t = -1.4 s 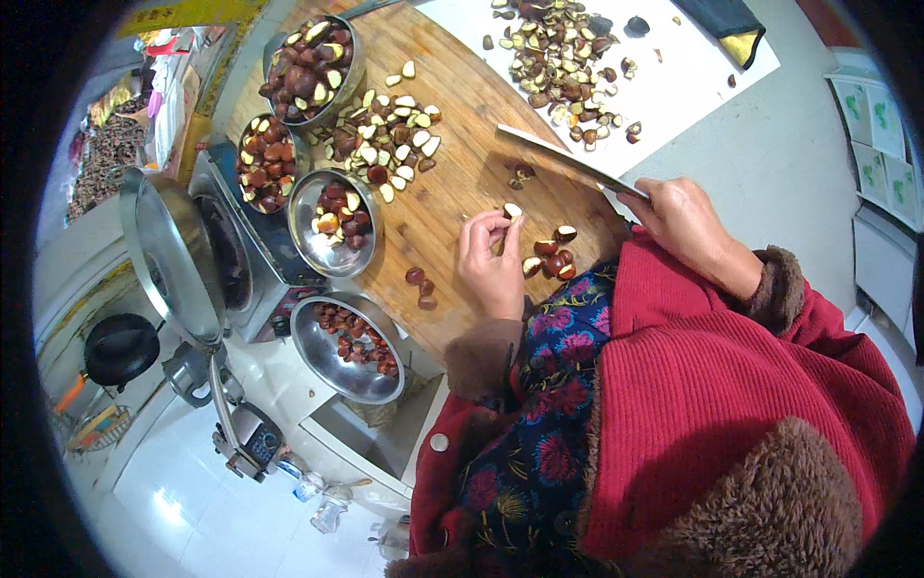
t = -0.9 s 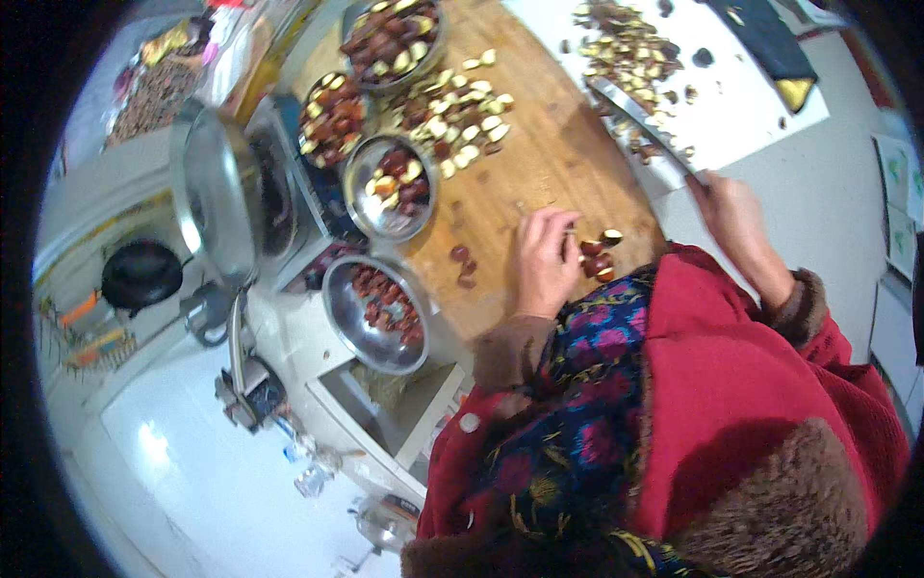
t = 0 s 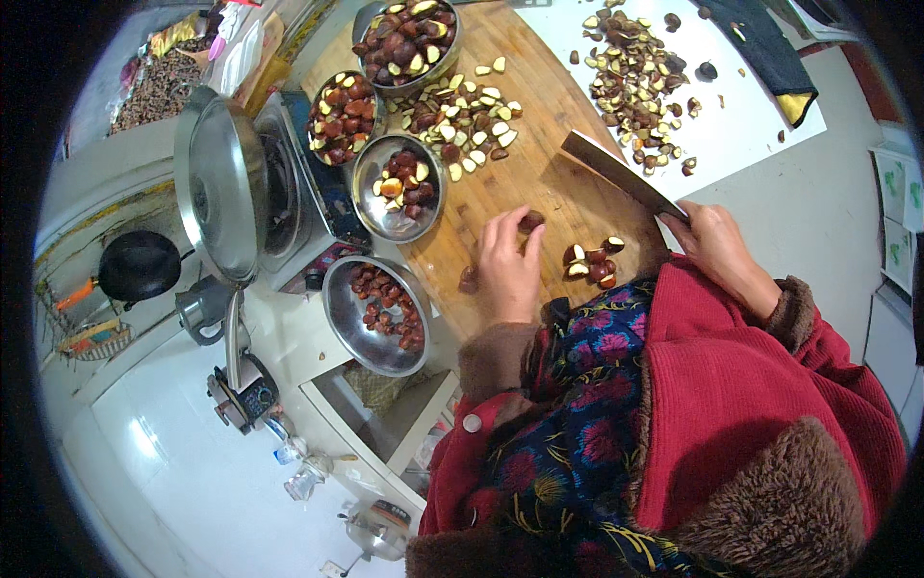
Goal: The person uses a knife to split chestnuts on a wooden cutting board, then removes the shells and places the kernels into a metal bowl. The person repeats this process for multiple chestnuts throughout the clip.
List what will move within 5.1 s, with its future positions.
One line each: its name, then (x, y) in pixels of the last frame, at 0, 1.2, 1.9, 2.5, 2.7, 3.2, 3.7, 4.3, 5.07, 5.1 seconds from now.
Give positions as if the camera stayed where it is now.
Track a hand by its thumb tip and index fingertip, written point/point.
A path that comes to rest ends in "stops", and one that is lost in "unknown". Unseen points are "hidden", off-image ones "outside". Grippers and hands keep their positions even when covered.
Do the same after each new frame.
steel cleaver: (621, 175) (587, 229) (554, 215) (578, 208) (536, 201) (621, 138) (623, 183) (604, 229) (546, 200) (543, 194)
brown chestnut: (531, 221) (559, 208) (566, 210) (586, 208) (584, 210) stops
left hand: (535, 231)/(518, 213) (555, 230)/(558, 210) (568, 236)/(572, 216) (589, 237)/(594, 223) (582, 232)/(585, 225) (582, 221)/(574, 207) (578, 226)/(563, 217) (569, 233)/(567, 218) (581, 231)/(583, 227) (579, 230)/(579, 226)
right hand: (665, 218)/(675, 218) (672, 258)/(673, 249) (610, 230)/(624, 229) (643, 236)/(653, 236) (598, 221)/(612, 217) (659, 190)/(673, 204) (673, 230)/(684, 236) (680, 260)/(684, 254) (616, 221)/(627, 222) (613, 217)/(627, 220)

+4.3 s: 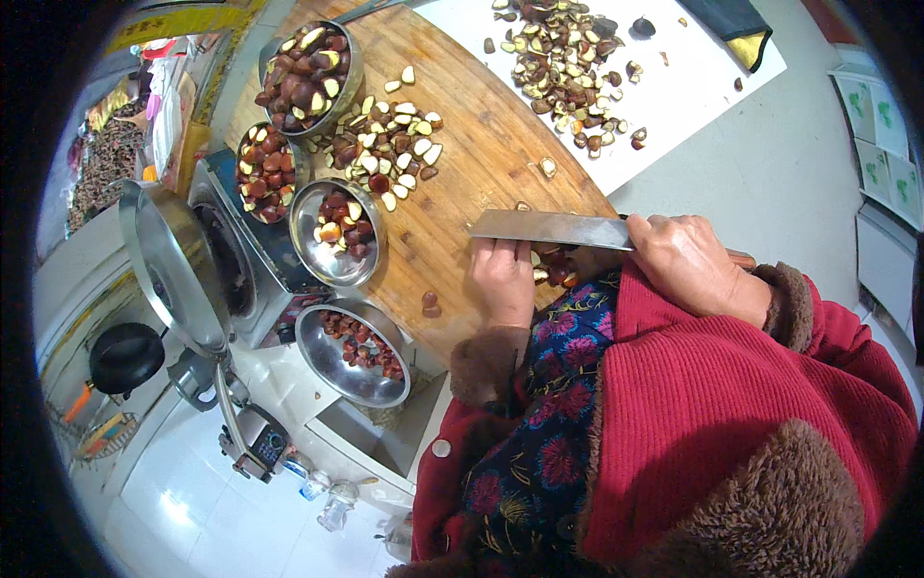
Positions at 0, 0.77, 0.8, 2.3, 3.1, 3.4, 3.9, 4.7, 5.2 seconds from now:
steel cleaver: (556, 228) (490, 206) (486, 201) (615, 117) (575, 178) (579, 97) (553, 164) (572, 190) (562, 225)
brown chestnut: (523, 210) (530, 215) (528, 216) (572, 254) hidden hidden hidden hidden hidden
small brown chestnut: (429, 299) (429, 299) (429, 299) (429, 299) (429, 299) (429, 299) (474, 243) (514, 212) (516, 210)
left hand: (521, 236)/(515, 222) (533, 232)/(534, 229) (531, 232)/(530, 228) (560, 238)/(563, 213) (396, 244)/(370, 227) (422, 315)/(405, 309) (482, 244)/(473, 228) (513, 234)/(511, 220) (516, 241)/(518, 226)
right hand: (644, 246)/(648, 238) (568, 213)/(581, 211) (564, 211)/(580, 210) (659, 174)/(671, 183) (638, 206)/(644, 195) (639, 142)/(645, 141) (617, 199)/(633, 199) (642, 223)/(646, 216) (658, 237)/(654, 226)

